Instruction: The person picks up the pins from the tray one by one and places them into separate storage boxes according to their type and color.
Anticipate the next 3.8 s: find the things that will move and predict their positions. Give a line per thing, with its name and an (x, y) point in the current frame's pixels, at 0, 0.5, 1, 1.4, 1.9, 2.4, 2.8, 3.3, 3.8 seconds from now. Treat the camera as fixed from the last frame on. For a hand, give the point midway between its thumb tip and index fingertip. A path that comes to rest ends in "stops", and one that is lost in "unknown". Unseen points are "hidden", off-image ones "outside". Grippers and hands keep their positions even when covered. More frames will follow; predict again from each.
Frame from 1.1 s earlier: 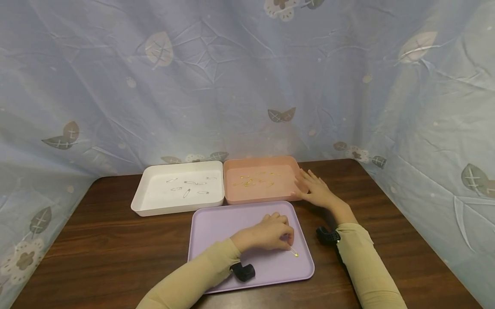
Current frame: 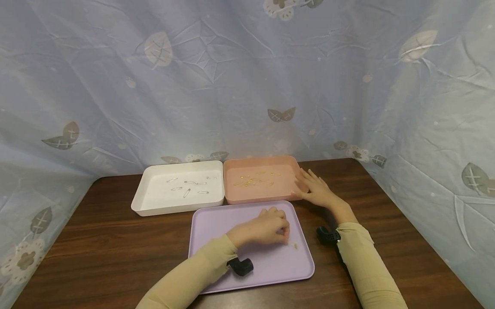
gold safety pin: (293, 245) (285, 223) (277, 208) (274, 196) (275, 180) (277, 176) (278, 179) hidden hidden
left hand: (284, 240) (276, 222) (269, 207) (266, 195) (269, 181) (270, 177) (272, 178) (274, 177) (266, 178)

